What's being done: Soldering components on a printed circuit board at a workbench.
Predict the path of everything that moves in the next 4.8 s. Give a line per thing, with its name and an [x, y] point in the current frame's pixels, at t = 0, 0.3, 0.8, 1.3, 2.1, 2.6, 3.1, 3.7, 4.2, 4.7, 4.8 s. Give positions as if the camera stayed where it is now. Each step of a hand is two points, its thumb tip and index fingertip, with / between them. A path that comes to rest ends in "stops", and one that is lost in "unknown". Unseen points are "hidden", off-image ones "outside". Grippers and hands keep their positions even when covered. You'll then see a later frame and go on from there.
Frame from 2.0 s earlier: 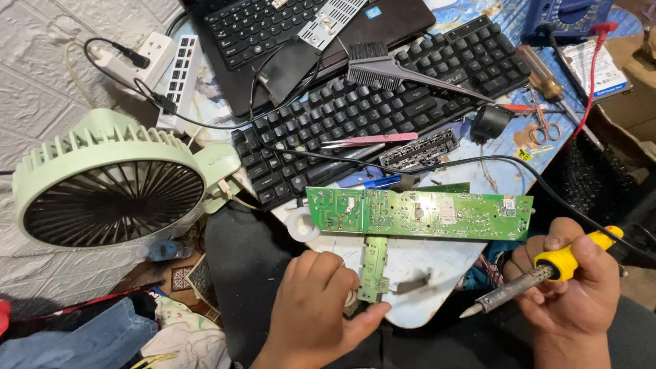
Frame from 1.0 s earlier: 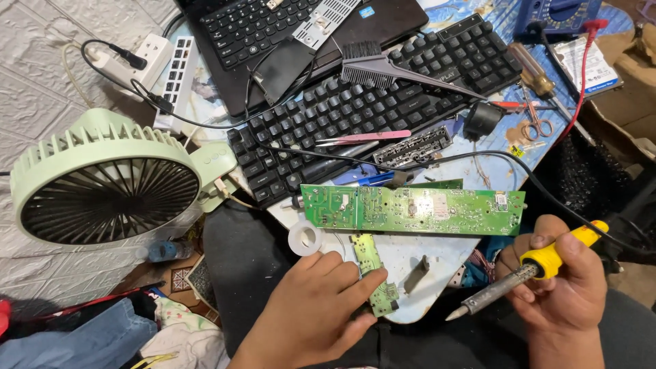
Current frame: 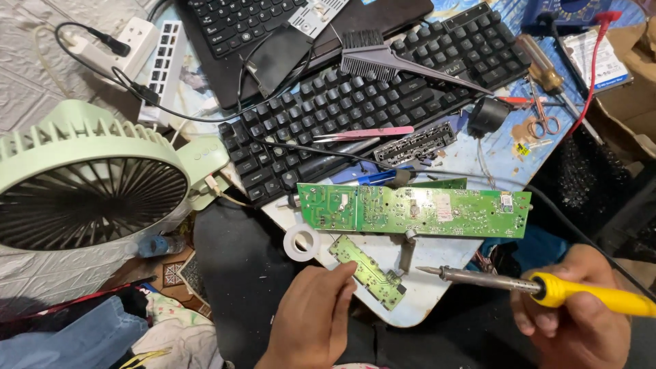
yellow-handled soldering iron: [543, 289] [541, 326] [529, 347] [523, 347] [518, 341] [515, 338] [512, 339] [509, 342] [505, 347] stops
small green circuit board: [367, 272] [369, 269] [370, 268] [381, 266] [382, 264] [381, 263] [382, 263] stops
left hand: [353, 294]/[353, 265] [355, 287]/[355, 266] [350, 281]/[349, 283] [389, 289]/[384, 294] [392, 291]/[386, 301] [391, 293]/[388, 297] [391, 295]/[390, 293] [388, 287]/[388, 298] [398, 282]/[390, 296] stops
right hand: [577, 294]/[556, 279] [585, 326]/[561, 310] [569, 365]/[553, 334] [548, 337]/[531, 368] [547, 337]/[539, 333] [543, 330]/[536, 331] [541, 333]/[534, 331] [535, 343]/[534, 337] [531, 366]/[531, 332] [532, 367]/[532, 335] [533, 366]/[523, 342]

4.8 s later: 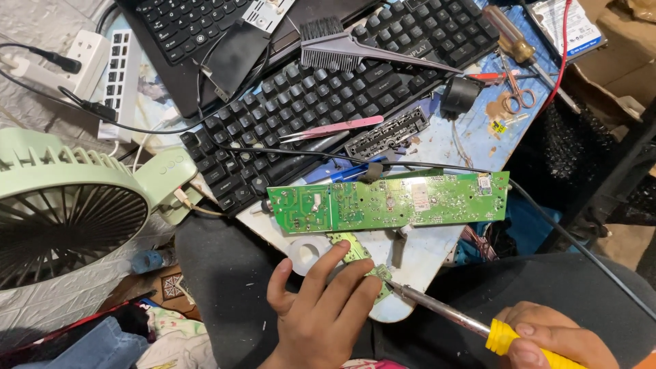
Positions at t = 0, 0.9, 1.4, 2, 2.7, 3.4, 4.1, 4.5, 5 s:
right hand: [525, 348]/[514, 325] [513, 348]/[513, 326] [516, 352]/[516, 325] [505, 357]/[520, 341] [510, 356]/[520, 337] [502, 359]/[521, 345] [511, 364]/[524, 337] [522, 366]/[523, 347] [499, 367]/[517, 345]

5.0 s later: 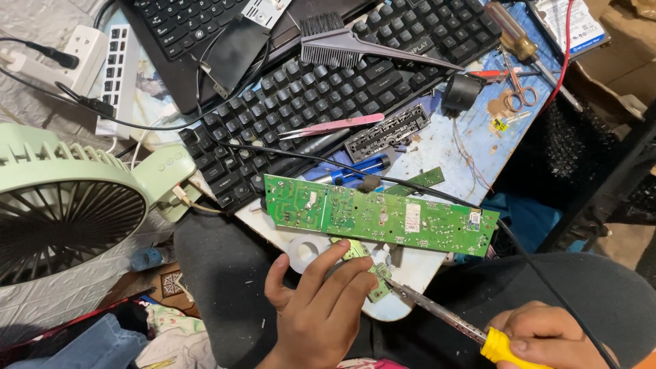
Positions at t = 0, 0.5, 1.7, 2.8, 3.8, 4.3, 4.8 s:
right hand: [498, 364]/[517, 343] [511, 364]/[515, 344] [506, 348]/[530, 363] [513, 346]/[531, 365] [505, 349]/[531, 363] stops

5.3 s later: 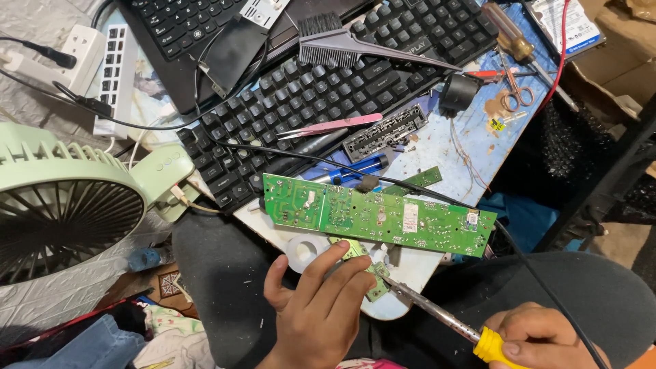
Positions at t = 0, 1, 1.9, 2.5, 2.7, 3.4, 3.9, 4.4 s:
yellow-handled soldering iron: [484, 341] [538, 342] [515, 316] [493, 321] [493, 321] stops
right hand: [500, 347]/[525, 363] [579, 340]/[563, 326] [559, 312]/[537, 308] [534, 330]/[516, 316] [541, 337]/[518, 315] [543, 340]/[515, 315] [545, 346]/[515, 317] [532, 340]/[513, 318]

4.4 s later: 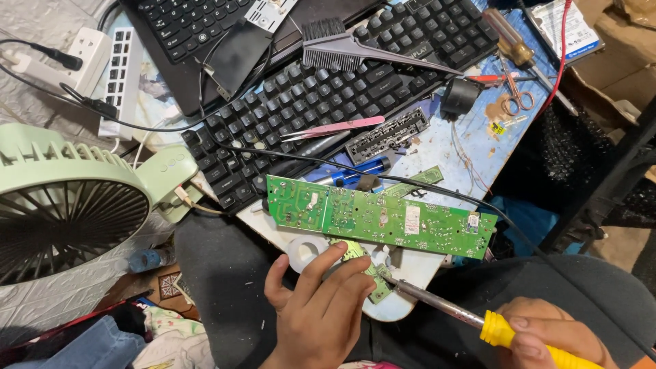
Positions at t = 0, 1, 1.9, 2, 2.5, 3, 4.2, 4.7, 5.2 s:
yellow-handled soldering iron: [490, 327] [533, 323] [494, 321] [494, 321] [491, 322] [550, 328] [516, 293] [444, 201] [460, 210]
pink tweezers: [335, 127] [335, 127] [335, 127] [335, 127] [335, 127] [335, 127] [335, 127] [335, 127] [337, 143]
left hand: [370, 283]/[369, 289] [371, 284]/[370, 288] [369, 280]/[369, 288] [370, 280]/[368, 288] [370, 279]/[368, 289] [365, 279]/[369, 287] [367, 277]/[371, 280] [364, 273]/[368, 280] [362, 270]/[366, 278]
right hand: [533, 342]/[514, 320] [579, 315]/[559, 315] [561, 344]/[523, 309] [557, 344]/[523, 310] [565, 341]/[522, 312] [606, 313]/[572, 315] [588, 289]/[532, 284] [465, 224]/[464, 195] [492, 227]/[479, 204]

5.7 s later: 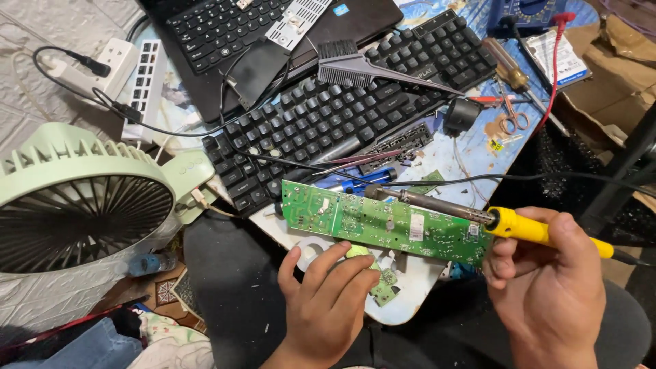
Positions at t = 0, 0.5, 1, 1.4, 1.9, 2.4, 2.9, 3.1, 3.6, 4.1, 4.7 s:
yellow-handled soldering iron: [502, 221] [450, 203] [515, 265] [513, 337] [490, 336] [489, 338] [485, 338] [486, 339] [493, 345] [484, 342] [483, 344]
right hand: [565, 220]/[522, 214] [475, 211]/[464, 197] [546, 278]/[537, 255] [548, 341]/[539, 330] [516, 349]/[510, 328] [510, 352]/[510, 333] [506, 352]/[509, 335] [504, 354]/[510, 335] outside/[519, 348] [502, 359]/[507, 337] outside/[508, 341]

